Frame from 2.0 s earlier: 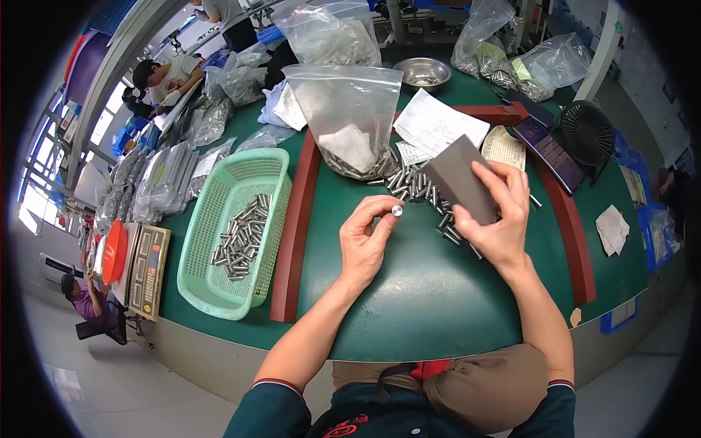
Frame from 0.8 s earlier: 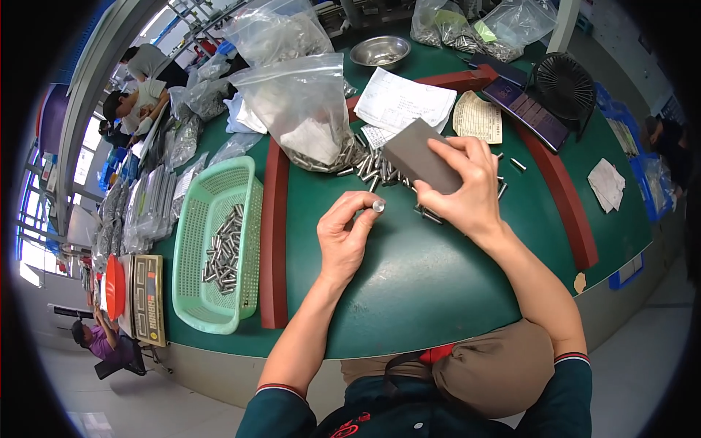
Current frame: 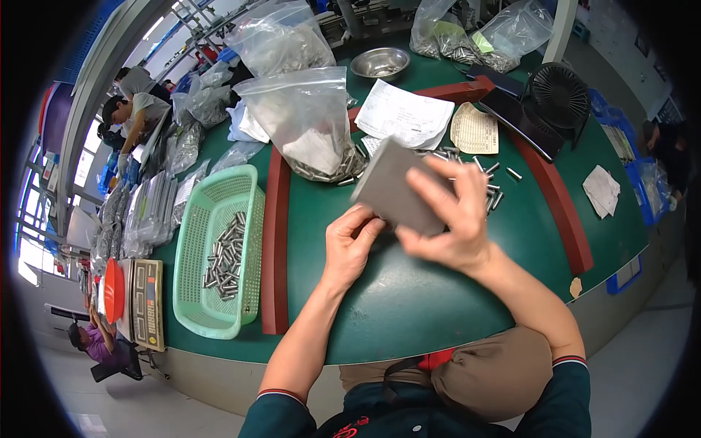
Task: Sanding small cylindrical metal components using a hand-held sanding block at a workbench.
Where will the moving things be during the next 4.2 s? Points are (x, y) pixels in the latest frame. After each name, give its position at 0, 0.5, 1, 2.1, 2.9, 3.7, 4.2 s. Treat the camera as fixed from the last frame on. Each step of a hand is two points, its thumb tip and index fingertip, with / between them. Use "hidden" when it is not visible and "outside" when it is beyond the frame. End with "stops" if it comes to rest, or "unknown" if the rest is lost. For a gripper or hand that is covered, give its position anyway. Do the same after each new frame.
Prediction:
gray sanding block: (402, 188) (431, 160) (400, 196) (390, 215) (386, 224) (381, 234) (395, 218)
left hand: (375, 219)/(379, 213) (384, 222)/(387, 219) (372, 220)/(379, 213) (373, 225)/(378, 219) (365, 219)/(368, 208) stops
right hand: (402, 231)/(401, 181) (420, 198)/(433, 150) (404, 239)/(402, 191) (405, 237)/(400, 187) (405, 240)/(396, 191) (400, 248)/(392, 196) (412, 242)/(403, 194)

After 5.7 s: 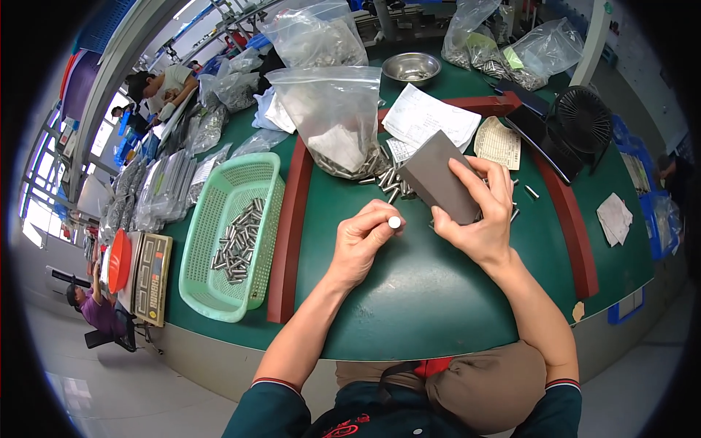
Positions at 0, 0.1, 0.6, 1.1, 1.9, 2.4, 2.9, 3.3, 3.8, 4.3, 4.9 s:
gray sanding block: (444, 178) (400, 225) (425, 169) (428, 181) (375, 252) (387, 224) (430, 182) (436, 179) (439, 177) (428, 188) (424, 187)
small cylindrical metal pin: (394, 222) (392, 223) (378, 227) (371, 232) hidden hidden (367, 234) (374, 230) (366, 224) (369, 228) (371, 230)
left hand: (385, 226)/(393, 222) (383, 227)/(391, 217) (371, 230)/(383, 229) (371, 236)/(380, 234) (371, 241)/(379, 232) (367, 238)/(371, 230) (366, 234)/(370, 232) (369, 232)/(376, 225) (357, 222)/(372, 212) (356, 226)/(370, 219) (357, 231)/(368, 227)
right hand: (431, 227)/(436, 174) (409, 258)/(405, 208) (411, 222)/(415, 169) (428, 216)/(437, 165) (395, 268)/(384, 218) (396, 258)/(391, 207) (425, 218)/(430, 169) (434, 211)/(443, 163) (438, 210)/(447, 161) (430, 222)/(429, 175) (426, 222)/(418, 177)

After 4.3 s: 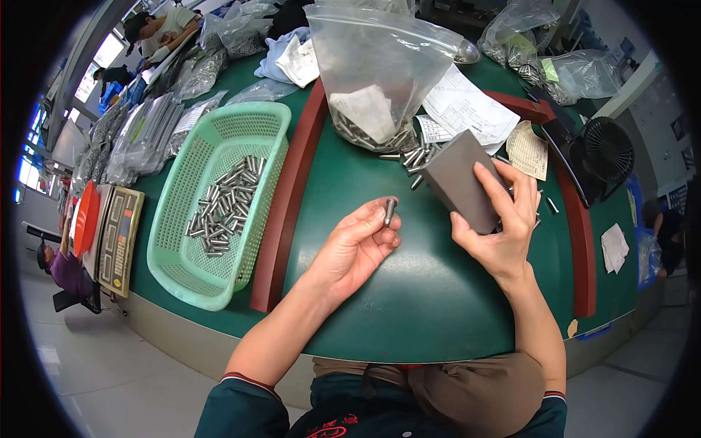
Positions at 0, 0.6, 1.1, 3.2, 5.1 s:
gray sanding block: (467, 181) (465, 179) (436, 203) (474, 177) (475, 176)
small cylindrical metal pin: (390, 211) (393, 216) (395, 225) (378, 200) (392, 223)
left hand: (377, 208)/(391, 201) (378, 213)/(390, 210) (382, 217)/(394, 212) (361, 200)/(383, 209) (382, 215)/(398, 211)
right hand: (458, 218)/(474, 168) (455, 217)/(465, 168) (443, 230)/(451, 179) (465, 208)/(484, 162) (468, 206)/(486, 161)

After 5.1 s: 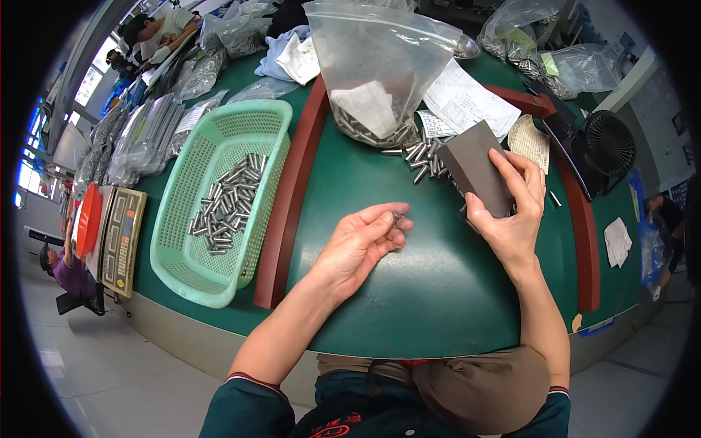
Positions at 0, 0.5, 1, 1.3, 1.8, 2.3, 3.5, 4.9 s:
gray sanding block: (478, 170) (477, 170) (480, 169) (480, 168) (504, 157) (521, 150) (507, 152) (479, 170)
left hand: (385, 210)/(401, 206) (379, 206)/(401, 208) (398, 222)/(399, 200) (407, 234)/(394, 196) (245, 180)/(288, 141) (429, 215)/(433, 204) (387, 207)/(387, 200) (382, 192)/(389, 177)
right hand: (470, 200)/(488, 154) (470, 200)/(488, 154) (472, 199)/(490, 153) (472, 199)/(489, 153) (492, 181)/(515, 143) (504, 167)/(531, 139) (492, 176)/(519, 142) (472, 202)/(488, 154)

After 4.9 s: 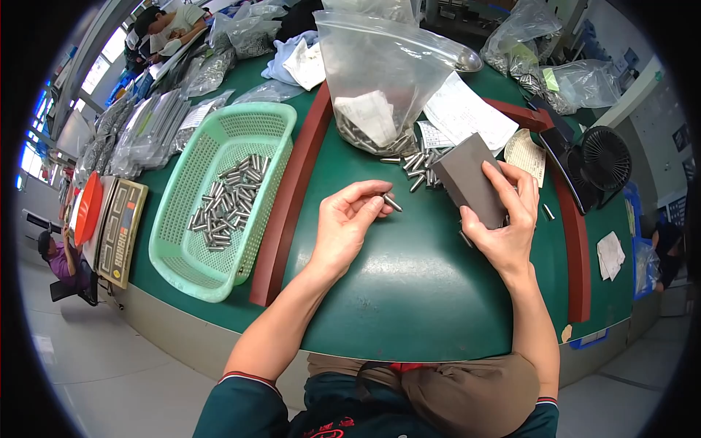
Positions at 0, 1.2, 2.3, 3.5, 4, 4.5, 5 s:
gray sanding block: (473, 181) (421, 225) (440, 212) (474, 189) stops
small cylindrical metal pin: (391, 203) (386, 200) (392, 208) (390, 217) (398, 211) stops
left hand: (379, 199)/(386, 185) (383, 203)/(388, 191) (381, 203)/(387, 199) (376, 196)/(389, 212) (392, 217)/(396, 201) (398, 221)/(397, 201) (389, 221)/(389, 208)
right hand: (466, 212)/(483, 166) (433, 255)/(432, 202) (443, 253)/(441, 199) (466, 219)/(482, 174) (466, 217)/(482, 173) unknown

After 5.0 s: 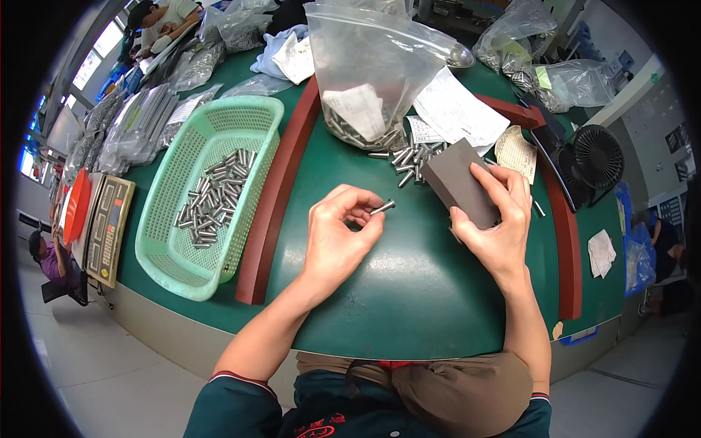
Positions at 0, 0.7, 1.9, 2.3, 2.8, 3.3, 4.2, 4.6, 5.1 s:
gray sanding block: (462, 185) (462, 183) (404, 230) (428, 195) (390, 242) (457, 185) (433, 207) (427, 205) (386, 254)
left hand: (377, 216)/(377, 204) (379, 210)/(375, 187) (374, 207)/(383, 200) (378, 211)/(388, 202) (372, 209)/(385, 204) (377, 214)/(391, 206) (373, 210)/(384, 195) (369, 208)/(379, 197) (372, 207)/(395, 205)
right hand: (456, 214)/(472, 170) (455, 212)/(471, 169) (405, 270)/(405, 216) (424, 233)/(438, 176) (394, 277)/(388, 227) (445, 223)/(467, 170) (423, 249)/(442, 190) (420, 242)/(435, 189) (388, 290)/(386, 246)

